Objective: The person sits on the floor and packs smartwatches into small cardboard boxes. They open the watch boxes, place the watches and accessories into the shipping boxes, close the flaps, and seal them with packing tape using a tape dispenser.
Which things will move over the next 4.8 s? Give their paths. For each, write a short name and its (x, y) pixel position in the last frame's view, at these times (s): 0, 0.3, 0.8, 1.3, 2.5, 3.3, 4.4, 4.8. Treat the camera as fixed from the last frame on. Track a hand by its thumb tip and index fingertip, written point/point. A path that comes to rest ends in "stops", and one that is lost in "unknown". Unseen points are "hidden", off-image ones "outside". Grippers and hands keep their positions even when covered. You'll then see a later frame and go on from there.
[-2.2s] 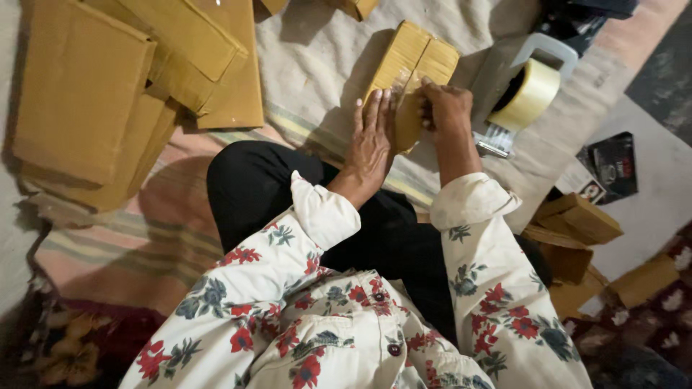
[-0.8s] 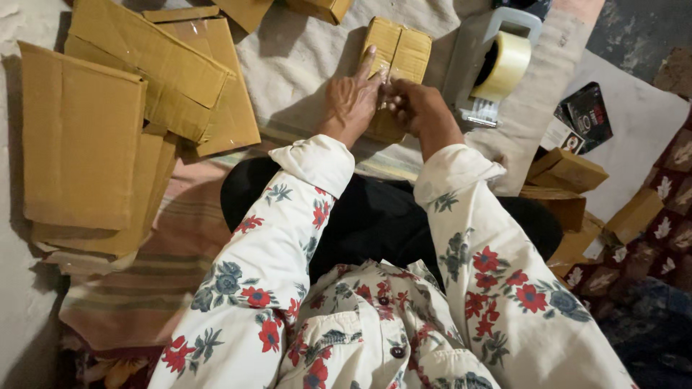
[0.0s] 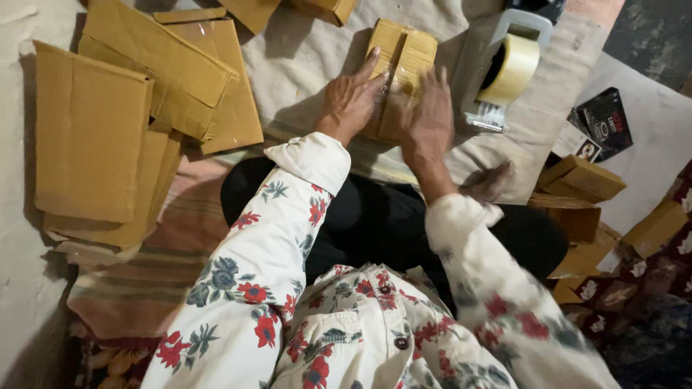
small taped yellow-brown cardboard box: (397, 80) (396, 72) (401, 79) (397, 77) (402, 90) (381, 110) (373, 108) (373, 94)
left hand: (365, 92)/(386, 75) (352, 93)/(378, 78) (362, 91)/(377, 77) (358, 94)/(371, 75) (438, 71)/(420, 29) (364, 66)/(341, 63) (310, 48)/(312, 45) (332, 58)/(326, 52)
right hand: (401, 108)/(420, 90) (375, 97)/(413, 65) (393, 87)/(437, 65) (406, 89)/(425, 65) (360, 133)/(384, 99) (349, 132)/(392, 83) (396, 100)/(404, 65) (342, 79)/(353, 59)

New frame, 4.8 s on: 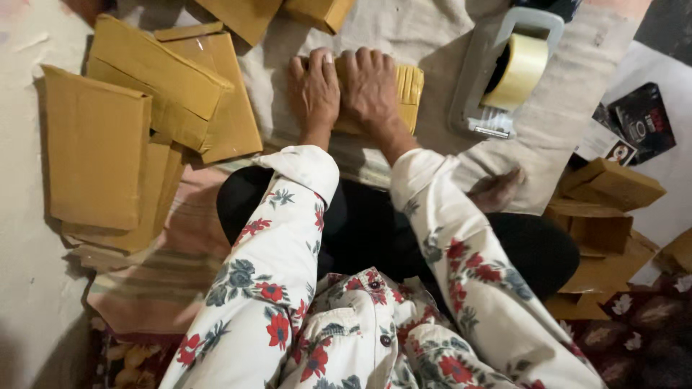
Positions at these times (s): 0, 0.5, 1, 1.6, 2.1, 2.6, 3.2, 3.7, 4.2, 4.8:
small taped yellow-brown cardboard box: (373, 97) (367, 96) (382, 120) (374, 114) (398, 182) (390, 123) (389, 150) (381, 157) (385, 173) (387, 88)
left hand: (330, 63)/(325, 58) (349, 67)/(315, 62) (363, 119)/(328, 55) (373, 135)/(363, 115) (387, 193)/(395, 146) (352, 117)/(334, 83) (366, 130)/(353, 105) (378, 147)/(348, 107) (369, 143)/(346, 101) (329, 110)/(340, 85)
right hand: (342, 84)/(352, 64) (393, 99)/(425, 100) (426, 116)/(425, 119) (402, 142)/(419, 132) (419, 133)/(429, 106) (453, 110)/(465, 92) (432, 127)/(441, 113) (424, 121)/(435, 134) (396, 161)/(416, 150) (430, 131)/(419, 132)

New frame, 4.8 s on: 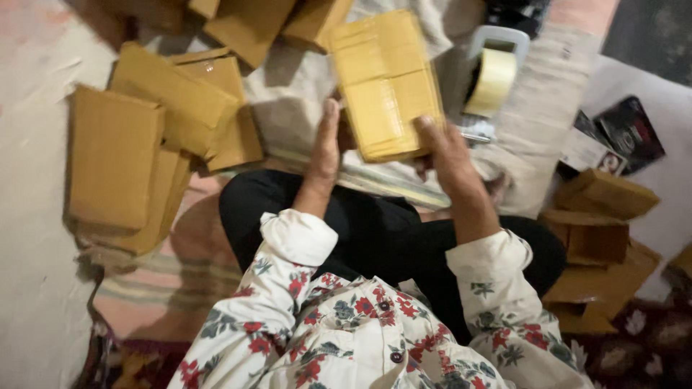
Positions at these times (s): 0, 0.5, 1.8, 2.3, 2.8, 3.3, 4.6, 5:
small taped yellow-brown cardboard box: (386, 86) (564, 44) hidden hidden hidden hidden hidden hidden
black smartwatch box lid: hidden hidden outside (408, 19) (380, 77) (353, 135) (344, 114) (350, 129)
white smartwatch box tray with watch: hidden hidden hidden hidden hidden (372, 135) (364, 120) (364, 134)
left hand: (336, 107)/(346, 88) (372, 153)/(368, 120) (376, 140)/(362, 114) unknown
right hand: (426, 121)/(417, 126) (578, 113)/(553, 114) (394, 170)/(401, 154) (381, 178)/(382, 158) (379, 162)/(383, 141) (390, 121)/(377, 122) (358, 149)/(378, 122) (368, 152)/(375, 137)

